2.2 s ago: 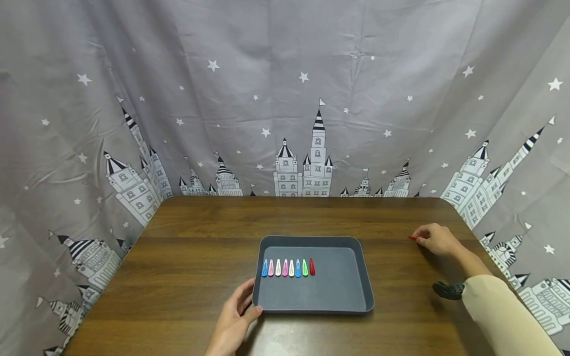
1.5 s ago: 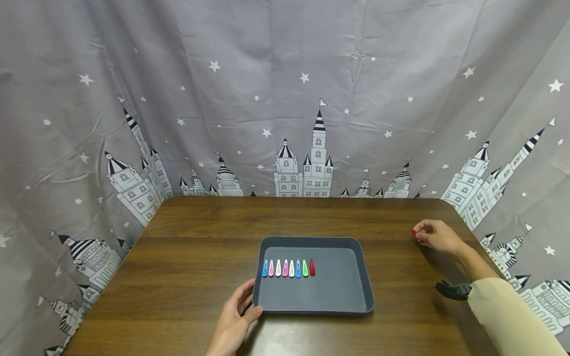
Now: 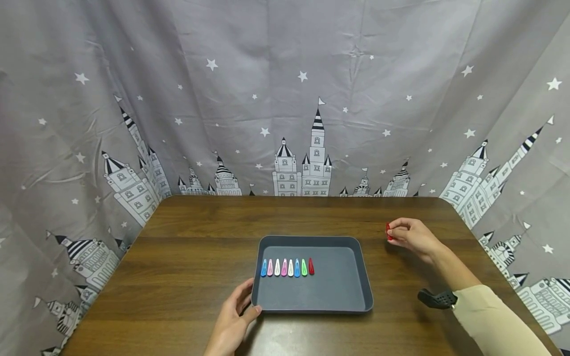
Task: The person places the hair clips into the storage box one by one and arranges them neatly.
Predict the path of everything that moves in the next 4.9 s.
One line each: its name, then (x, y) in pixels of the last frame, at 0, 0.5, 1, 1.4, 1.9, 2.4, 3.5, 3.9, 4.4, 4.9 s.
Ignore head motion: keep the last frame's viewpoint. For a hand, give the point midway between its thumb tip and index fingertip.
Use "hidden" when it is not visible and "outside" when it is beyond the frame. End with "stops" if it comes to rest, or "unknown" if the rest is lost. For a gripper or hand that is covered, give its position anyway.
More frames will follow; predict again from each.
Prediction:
red hair clip: (389, 232) (373, 231) (357, 236) (339, 240) (327, 242) (320, 252) (317, 265) stops
right hand: (376, 231) (361, 229) (345, 234) (329, 239) (316, 238) (310, 248) (307, 261) stops

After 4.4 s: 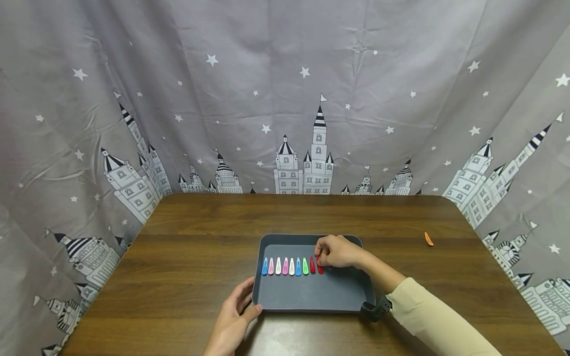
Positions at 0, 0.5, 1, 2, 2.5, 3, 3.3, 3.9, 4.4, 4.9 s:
right hand: (308, 260) (311, 259) (320, 254) (350, 231) (375, 219) (397, 222) (407, 225) (416, 233) (416, 237) (418, 238)

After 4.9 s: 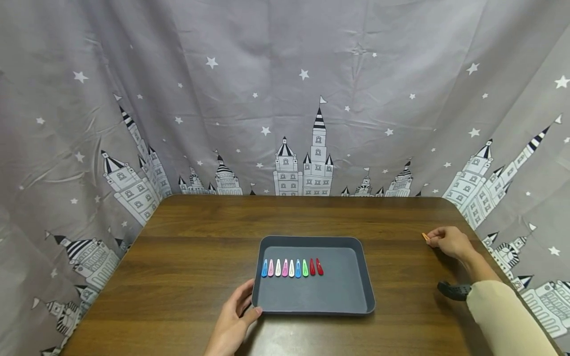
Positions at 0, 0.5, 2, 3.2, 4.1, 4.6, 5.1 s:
orange hair clip: (426, 237) (431, 237) (401, 230) (359, 238) (329, 263) (327, 266) (327, 267)
right hand: (417, 240) (419, 239) (388, 228) (348, 235) (319, 260) stops

